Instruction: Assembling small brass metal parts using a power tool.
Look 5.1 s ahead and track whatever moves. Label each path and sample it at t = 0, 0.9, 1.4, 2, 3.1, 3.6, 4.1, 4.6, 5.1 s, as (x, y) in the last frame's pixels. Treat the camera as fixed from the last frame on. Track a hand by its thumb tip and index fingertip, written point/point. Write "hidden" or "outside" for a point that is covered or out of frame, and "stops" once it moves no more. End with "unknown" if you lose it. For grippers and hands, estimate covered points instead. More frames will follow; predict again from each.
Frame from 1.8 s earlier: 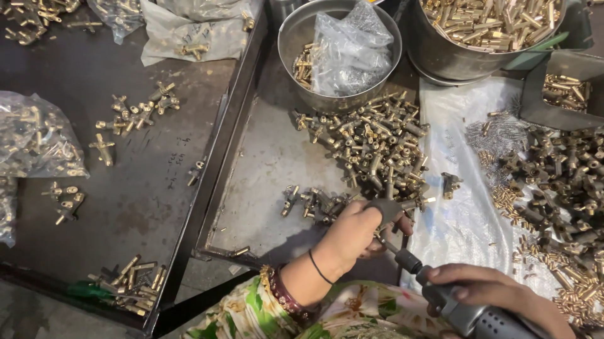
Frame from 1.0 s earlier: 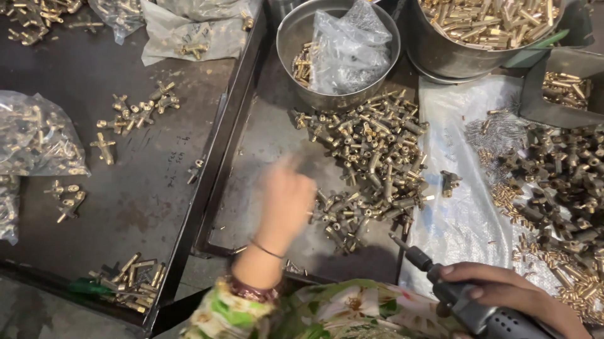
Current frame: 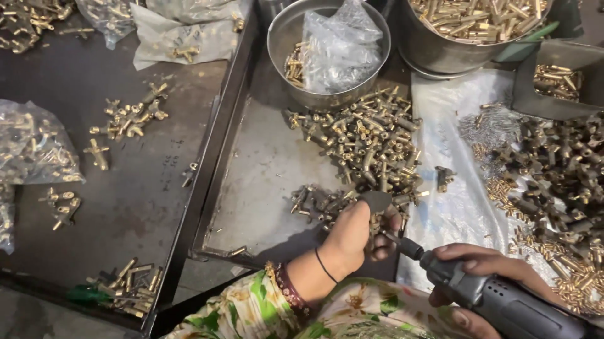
gray electric screwdriver: (491, 295) (493, 291) (504, 286) (503, 290) (464, 311) (479, 305) (471, 298) (482, 298) (458, 310)
small brass valve body: (379, 226) (379, 227) (162, 125) (162, 125) (162, 125) (162, 125) hidden hidden hidden
small brass valve body: (300, 200) (300, 200) (306, 206) (313, 214) (375, 232) (264, 183) (147, 131) stops
small brass valve body: hidden hidden hidden hidden (315, 198) (315, 198) (315, 198) (371, 224) (376, 230)
left hand: (380, 198)/(390, 221) (378, 209)/(397, 214) (287, 199)/(300, 175) (314, 210)/(322, 200) (397, 213)/(410, 236) (304, 184)/(316, 171) (312, 198)/(322, 185) (375, 199)/(389, 226) (382, 209)/(396, 228)
right hand: (454, 302)/(462, 266) (461, 303)/(474, 258) (467, 289)/(485, 255) (461, 293)/(476, 257) (489, 326)/(474, 307) (482, 315)/(473, 285) (465, 304)/(458, 275) (453, 305)/(463, 273) (479, 314)/(457, 298)

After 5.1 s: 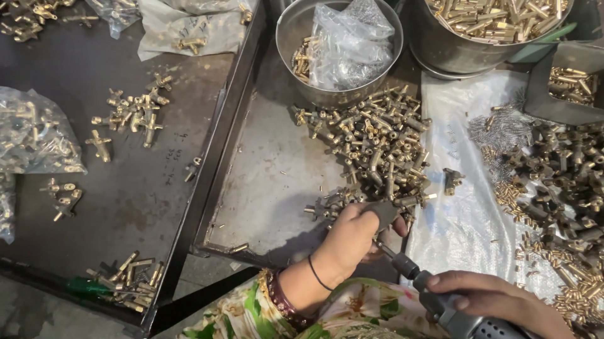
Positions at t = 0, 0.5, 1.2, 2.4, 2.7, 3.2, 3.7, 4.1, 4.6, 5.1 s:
gray electric screwdriver: (460, 315) (466, 315) (480, 316) (496, 302) (502, 303) (516, 265) (515, 270) (514, 278) (513, 281) (512, 292)
small brass valve body: (379, 233) (358, 217) (144, 153) (144, 153) (144, 153) (144, 153) (144, 153) (144, 153) (144, 153) hidden
small brass valve body: hidden hidden (322, 211) (370, 230) (367, 228) (383, 243) (378, 235) (370, 229) (379, 238) (265, 181)
left hand: (385, 211)/(399, 231) (349, 207)/(356, 209) (304, 204)/(315, 192) (382, 203)/(395, 232) (371, 193)/(396, 224) (379, 221)/(399, 211) (373, 205)/(395, 211) (366, 190)/(396, 211) (372, 220)/(400, 213) (279, 174)/(289, 155)
right hand: (481, 321)/(459, 303) (482, 316)/(459, 297) (469, 320)/(457, 288) (461, 311)/(475, 271) (468, 316)/(483, 270) (504, 261)/(474, 233) (512, 284)/(494, 235) (502, 299)/(491, 242) (495, 305)/(490, 248) (476, 299)/(487, 253)

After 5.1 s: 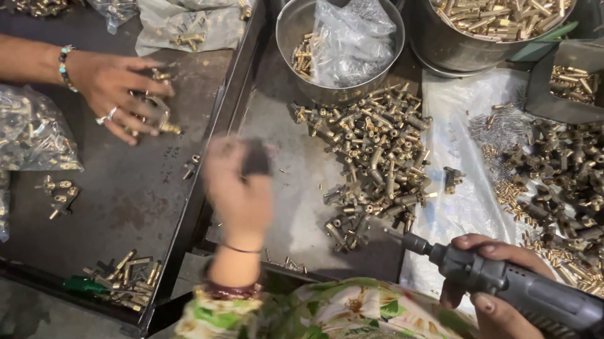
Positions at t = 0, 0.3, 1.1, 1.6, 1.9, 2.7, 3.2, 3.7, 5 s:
gray electric screwdriver: (510, 286) (485, 290) (499, 287) (511, 267) (515, 271) (494, 289) (501, 286) (499, 280) (486, 304)
small brass valve body: (254, 158) (183, 117) stops
small brass valve body: hidden (346, 191) (370, 226) (376, 237) (379, 233) (161, 136) stops
small brass valve body: hidden hidden hidden hidden hidden (337, 195) (360, 213) (370, 220) (370, 231)
left hand: (277, 170)/(288, 151) (332, 207)/(340, 175) (373, 198)/(386, 225) (380, 210)/(402, 225) (373, 224)/(402, 219) (328, 205)/(332, 193) (356, 190)/(365, 194) (372, 187)/(393, 221) (383, 202)/(401, 237)
right hand: (474, 294)/(485, 248) (448, 300)/(455, 258) (461, 298)/(473, 254) (500, 284)/(484, 239) (500, 289)/(484, 237) (459, 302)/(471, 255) (460, 294)/(476, 252) (469, 291)/(480, 249) (493, 312)/(472, 281)

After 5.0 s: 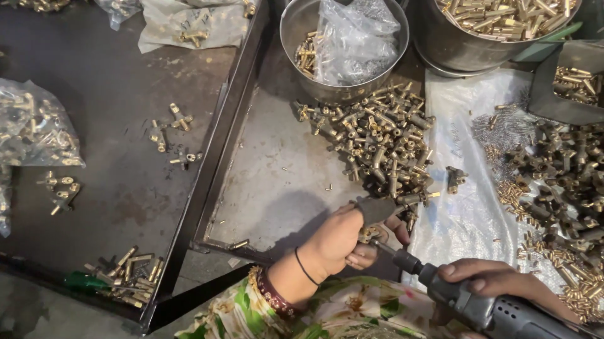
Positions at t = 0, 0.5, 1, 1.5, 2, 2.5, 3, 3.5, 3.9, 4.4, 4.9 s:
gray electric screwdriver: (486, 308) (476, 312) (443, 315) (479, 303) (469, 307) (489, 294) (506, 281) (513, 261) (517, 273) (494, 278) (495, 284)
small brass valve body: (372, 234) (371, 238) (363, 242) (194, 137) stops
small brass valve body: hidden hidden hidden hidden (349, 201) (365, 223) (366, 221) (384, 238) (341, 177) (293, 109) (293, 109)
small brass valve body: hidden hidden hidden hidden hidden hidden hidden hidden (343, 220) (342, 203) (369, 224)
left hand: (383, 204)/(401, 239) (386, 217)/(402, 236) (378, 224)/(396, 242) (330, 217)/(333, 190) (342, 210)/(349, 196) (368, 196)/(376, 218) (366, 189)/(390, 224) (378, 225)/(401, 217) (300, 186)/(306, 153) (343, 217)/(353, 204) (374, 199)/(388, 226)
right hand: (492, 315)/(472, 284) (473, 321)/(464, 291) (455, 338)/(449, 329) (454, 307)/(463, 274) (453, 312)/(447, 282) (453, 303)/(472, 265) (477, 300)/(483, 254) (494, 261)/(471, 233) (489, 279)/(486, 241) (465, 287)/(473, 244) (457, 292)/(473, 253)

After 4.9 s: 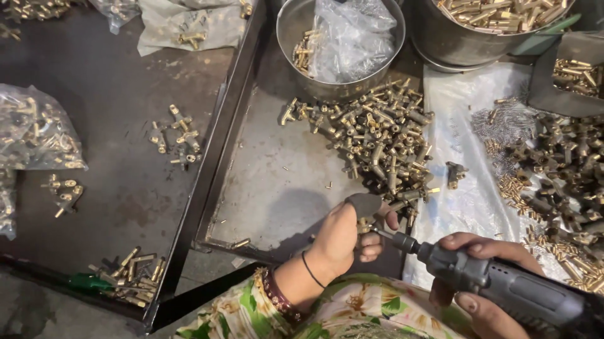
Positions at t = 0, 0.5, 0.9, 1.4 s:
gray electric screwdriver: (495, 282) (510, 286) (497, 303) (488, 284)
small brass valve body: (368, 224) (364, 233) (368, 239) hidden
left hand: (373, 200)/(388, 226) (373, 199)/(393, 230) (384, 217)/(405, 240) (315, 164)/(325, 148)
right hand: (458, 292)/(474, 252) (475, 298)/(481, 252) (464, 319)/(477, 276) (447, 292)/(457, 256)

